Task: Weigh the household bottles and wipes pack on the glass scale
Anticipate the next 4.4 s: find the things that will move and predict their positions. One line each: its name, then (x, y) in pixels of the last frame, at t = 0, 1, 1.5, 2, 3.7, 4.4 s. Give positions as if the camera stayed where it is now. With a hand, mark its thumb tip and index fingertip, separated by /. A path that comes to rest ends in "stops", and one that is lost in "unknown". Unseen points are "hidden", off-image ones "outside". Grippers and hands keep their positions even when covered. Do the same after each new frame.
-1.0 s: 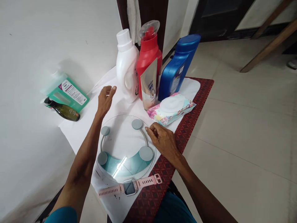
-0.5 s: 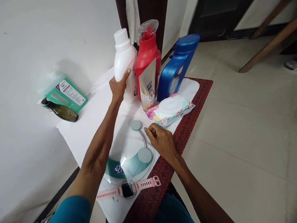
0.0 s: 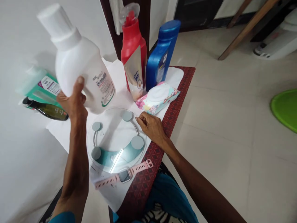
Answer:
white detergent bottle: (83, 67) (82, 114) (82, 114) hidden (44, 117) (44, 117)
beige cosmetic tube: (135, 74) (135, 74) (135, 74) (135, 74) (135, 74) (124, 78)
left hand: (82, 78)/(77, 90) (45, 144)/(70, 140) (67, 147)/(76, 154) unknown

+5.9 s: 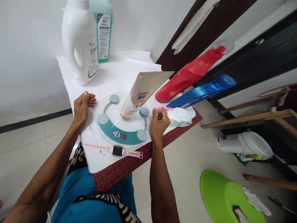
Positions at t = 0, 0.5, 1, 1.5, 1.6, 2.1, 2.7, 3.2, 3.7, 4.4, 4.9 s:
beige cosmetic tube: (142, 93) (140, 93) (112, 38) (105, 32) (107, 33) (109, 38) stops
red OMO detergent bottle: (188, 76) (188, 76) (188, 76) (188, 76) (188, 76) (186, 73) (172, 65) (143, 73) (140, 86) (146, 81) (147, 86)
left hand: (85, 89)/(93, 98) (138, 110)/(132, 104) (115, 54)/(109, 48) (114, 50)/(104, 44) (117, 47)/(105, 42) (191, 76)/(176, 76) (187, 61)/(166, 73) (153, 68)/(124, 87) (138, 82)/(121, 99) (98, 88)/(96, 99) (137, 96)/(126, 91)

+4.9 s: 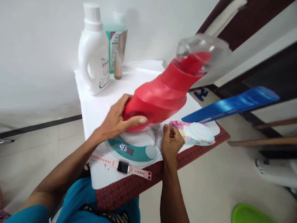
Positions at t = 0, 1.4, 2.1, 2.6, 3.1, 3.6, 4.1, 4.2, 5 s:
red OMO detergent bottle: (158, 99) (116, 60) (118, 63) stops
blue bottle: (230, 106) (230, 106) (216, 108) (205, 99) (194, 89) (147, 107) (151, 106) (151, 106) (144, 107)
left hand: (144, 113)/(133, 105) (116, 69)/(109, 67) (110, 90)/(110, 96) (113, 92)/(112, 98) (114, 94)/(113, 98) (113, 95)/(113, 98) stops
right hand: (166, 123)/(164, 133) (165, 125)/(164, 130) (209, 102)/(236, 106) unknown

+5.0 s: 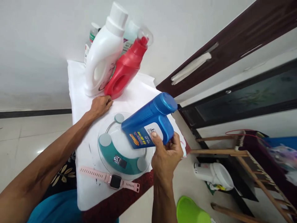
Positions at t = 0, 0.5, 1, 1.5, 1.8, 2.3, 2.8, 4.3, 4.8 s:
blue bottle: (148, 124) (147, 83) (140, 75) (142, 74) stops
colourful wipes pack: (181, 141) (181, 141) (181, 141) (181, 141) (171, 148) (187, 143) (142, 139) (136, 138) (154, 114)
right hand: (153, 131)/(161, 131) (152, 79)/(157, 82) (139, 70)/(142, 74) (173, 139)/(187, 123) (163, 156)/(170, 136) (168, 145)/(181, 134) (136, 143)/(143, 119) (134, 146)/(143, 125) (150, 122)/(163, 119)

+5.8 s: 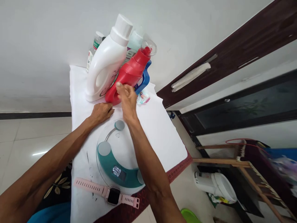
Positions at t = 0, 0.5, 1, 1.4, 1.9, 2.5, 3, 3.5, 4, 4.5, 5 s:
red OMO detergent bottle: (129, 75) (133, 81) (157, 97) (173, 142) (175, 140) (175, 140) (165, 141) (204, 145) (215, 155) (218, 155) (234, 162)
right hand: (121, 82)/(123, 90) (129, 75)/(127, 91) (173, 98)/(161, 115) (193, 159)/(184, 173) (205, 173)/(175, 156) (178, 166)/(176, 156) (171, 163)/(165, 160) (217, 154)/(207, 165) (225, 156)/(215, 161) (222, 158)/(214, 163) (112, 83)/(115, 86)

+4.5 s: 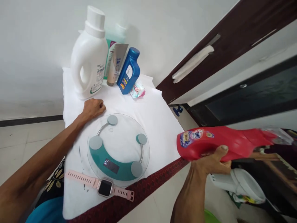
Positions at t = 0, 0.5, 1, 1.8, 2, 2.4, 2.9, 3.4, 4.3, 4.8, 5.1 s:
white detergent bottle: (90, 59) (90, 59) (101, 70) (160, 118) (160, 135) (158, 132) (176, 126) (176, 126) (202, 111) (197, 112) (195, 113)
red OMO detergent bottle: (220, 143) (226, 147) stops
right hand: (224, 146)/(217, 153) (87, 76)/(96, 80) (100, 54)/(97, 72) (217, 141)/(171, 159) (216, 163)/(170, 172) (197, 159)/(163, 169) (175, 159)/(168, 167) (162, 159)/(160, 165) (211, 122)/(197, 136) unknown

